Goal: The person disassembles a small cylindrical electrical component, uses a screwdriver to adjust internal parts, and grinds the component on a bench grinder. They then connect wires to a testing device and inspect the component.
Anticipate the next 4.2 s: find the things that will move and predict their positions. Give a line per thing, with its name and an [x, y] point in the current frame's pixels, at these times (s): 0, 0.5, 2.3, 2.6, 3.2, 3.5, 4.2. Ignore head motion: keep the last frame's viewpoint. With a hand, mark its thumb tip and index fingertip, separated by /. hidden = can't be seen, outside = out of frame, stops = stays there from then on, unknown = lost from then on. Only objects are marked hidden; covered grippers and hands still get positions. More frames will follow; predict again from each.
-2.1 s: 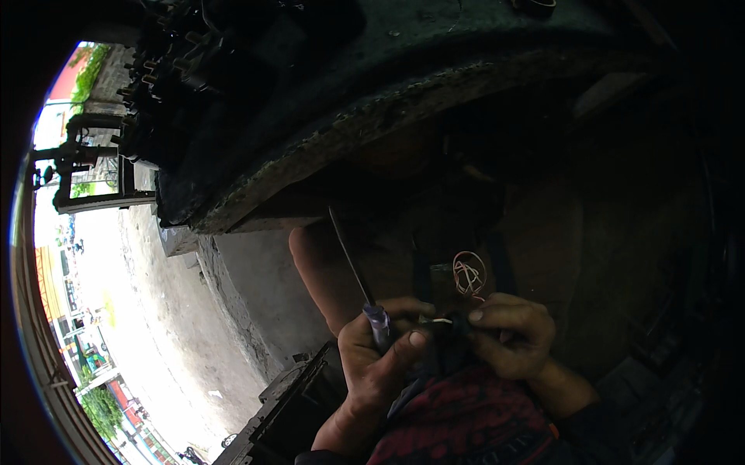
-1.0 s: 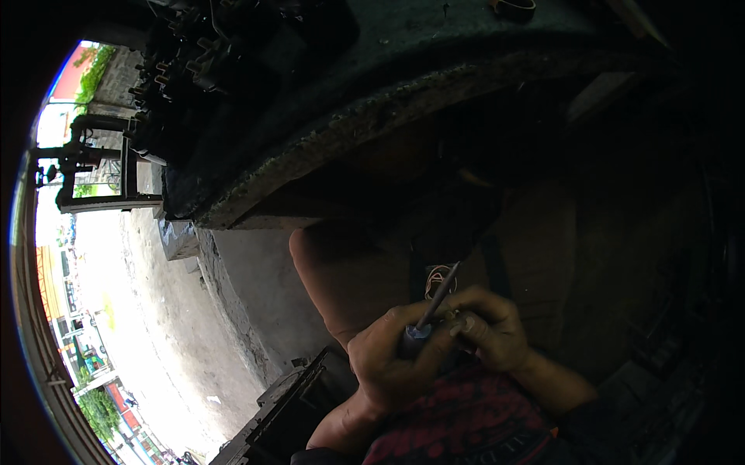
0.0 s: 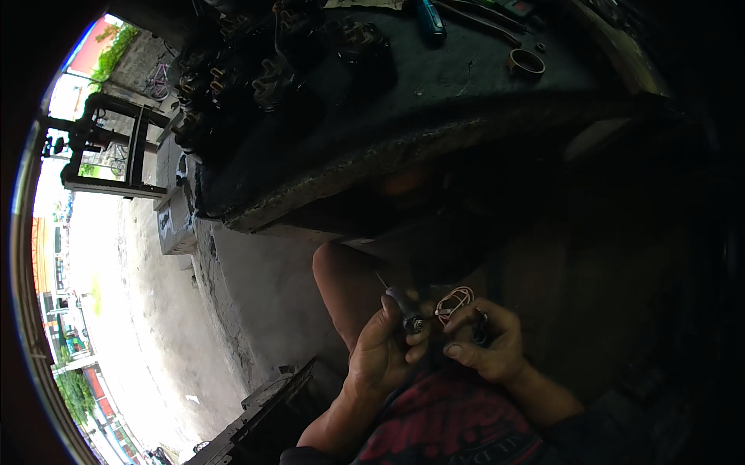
clear-handled screwdriver-style tester: [402, 305] [282, 366] [89, 183] hidden hidden hidden hidden
black cylindrical component with coiled wire: [475, 329] [328, 448] [93, 182] [96, 149] [126, 123] [135, 95] [153, 55]
left hand: [373, 297]/[412, 295] [283, 362]/[326, 396] [87, 179]/[92, 178] [113, 204]/[117, 206] [149, 202]/[151, 204] [123, 132]/[127, 134] [151, 128]/[152, 132]
right hand: [444, 351]/[447, 311] [264, 427]/[262, 351] [95, 170]/[96, 175] [98, 139]/[97, 145] [127, 118]/[126, 122] [142, 81]/[139, 86] [154, 50]/[154, 53]

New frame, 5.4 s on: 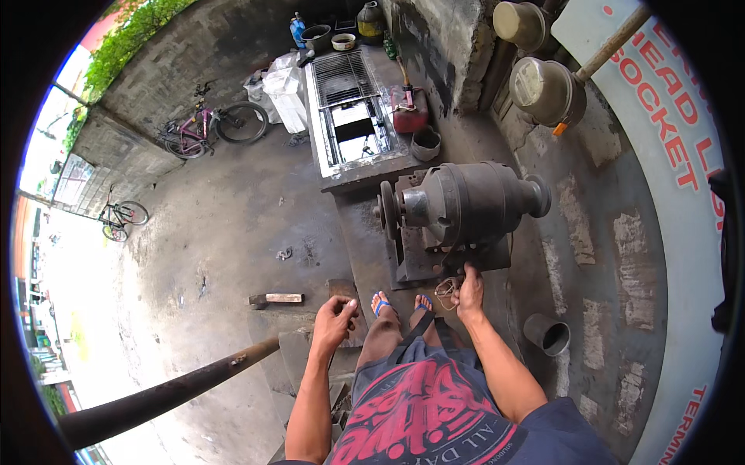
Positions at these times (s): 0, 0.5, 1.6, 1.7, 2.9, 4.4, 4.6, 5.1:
clear-handled screwdriver-style tester: [346, 309] [376, 273] [382, 275] [382, 275] [389, 275] [408, 259] stops
black cylindrical component with coiled wire: [460, 291] [397, 274] [401, 270] [401, 270] [411, 280] [426, 258] stops
left hand: [355, 303]/[354, 306] [386, 264]/[388, 268] [389, 255]/[394, 259] [389, 255]/[393, 260] [394, 271]/[396, 262] [405, 259]/[409, 253] stops
right hand: [465, 261]/[458, 272] [404, 265]/[394, 267] [402, 257]/[394, 261] [401, 257]/[394, 262] [395, 281]/[398, 271] [411, 265]/[410, 259] [413, 264]/[411, 259] [409, 259]/[409, 256]

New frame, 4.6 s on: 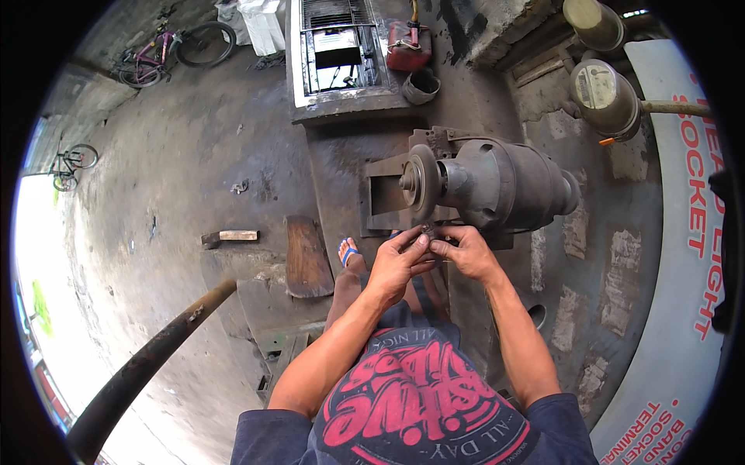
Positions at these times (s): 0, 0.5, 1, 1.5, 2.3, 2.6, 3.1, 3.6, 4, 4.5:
left hand: [425, 238]/[425, 228] [422, 233]/[421, 225] [426, 230]/[422, 225] [422, 233]/[418, 226] [423, 233]/[418, 225] [424, 232]/[420, 224] [431, 246]/[424, 229] [418, 239]/[431, 234] [410, 230]/[426, 230] [413, 227]/[427, 229]
right hand: [430, 245]/[425, 235] [427, 239]/[423, 232] [429, 238]/[424, 231] [427, 240]/[422, 234] [427, 239]/[421, 233] [428, 238]/[422, 231] [435, 252]/[430, 233] [432, 250]/[437, 232] [427, 240]/[433, 222] [429, 237]/[433, 222]

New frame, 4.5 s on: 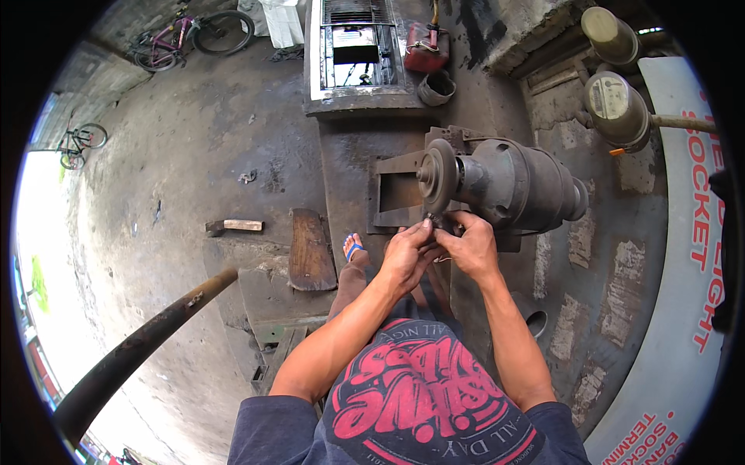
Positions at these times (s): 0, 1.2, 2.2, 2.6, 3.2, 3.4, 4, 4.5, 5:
clear-handled screwdriver-style tester: [431, 222] [432, 222] [440, 223] [438, 227] [433, 222] [434, 222] [434, 222] [447, 257] [433, 283]
black cylindrical component with coiled wire: [449, 227] [450, 225] [457, 230] [455, 240] [451, 230] [451, 229] [452, 231] [469, 274] [451, 273]
left hand: [425, 221]/[439, 224] [425, 219]/[440, 225] [432, 222]/[445, 223] [429, 231]/[446, 231] [428, 221]/[445, 221] [428, 220]/[445, 220] [429, 222]/[448, 220] [454, 271]/[459, 245] [439, 298]/[437, 264]
right hand: [441, 231]/[445, 218] [441, 230]/[446, 219] [447, 236]/[454, 217] [444, 239]/[454, 228] [442, 231]/[454, 220] [441, 230]/[454, 218] [443, 233]/[456, 222] [448, 266]/[462, 256] [441, 267]/[437, 262]

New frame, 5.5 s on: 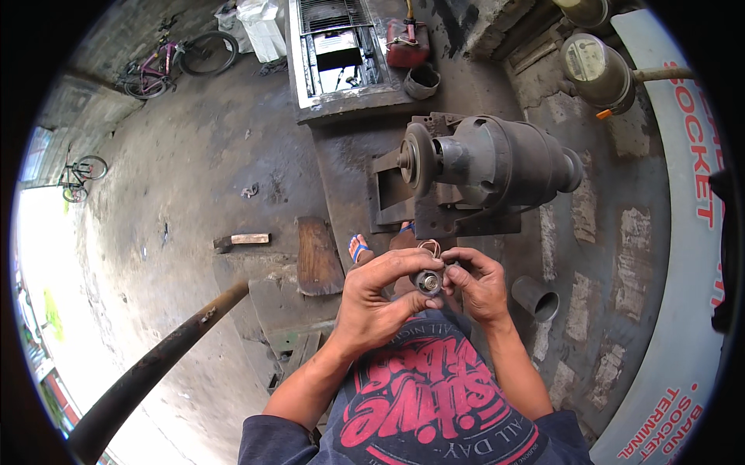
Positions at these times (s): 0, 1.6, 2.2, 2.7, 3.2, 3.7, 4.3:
clear-handled screwdriver-style tester: [426, 282] [488, 309] [536, 324] [544, 330] [535, 332] [526, 332] [490, 334]
black cylindrical component with coiled wire: [454, 272] [524, 307] [562, 318] [554, 325] [548, 324] [540, 323] [513, 323]
left hand: [442, 309]/[434, 263] [489, 326]/[510, 295] [532, 338]/[553, 310] [552, 347]/[562, 315] [547, 341]/[555, 315] [544, 339]/[551, 315] [507, 335]/[519, 310]
right hand: [450, 270]/[444, 257] [518, 324]/[527, 294] [572, 329]/[556, 300] [567, 329]/[555, 305] [545, 327]/[547, 316] [532, 323]/[532, 310] [473, 202]/[465, 206]

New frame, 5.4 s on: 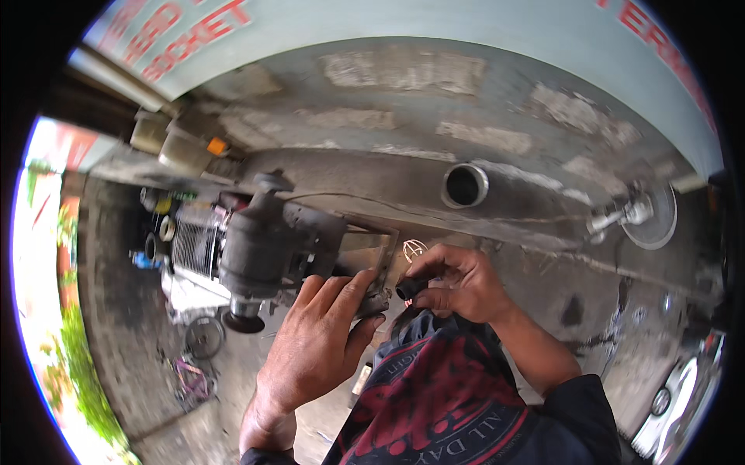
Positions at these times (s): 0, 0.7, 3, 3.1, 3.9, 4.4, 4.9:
clear-handled screwdriver-style tester: [368, 306] [589, 313] [708, 311] [709, 308] hidden hidden hidden
black cylindrical component with coiled wire: [411, 287] [599, 320] [700, 324] [703, 321] hidden hidden hidden
left hand: [373, 323]/[370, 272] [581, 329]/[601, 303] [706, 318]/[707, 320] [707, 316]/[708, 317] unknown
right hand: [420, 303]/[412, 275] [592, 336]/[607, 318] [703, 321]/[699, 321] [706, 319]/[701, 319] unknown

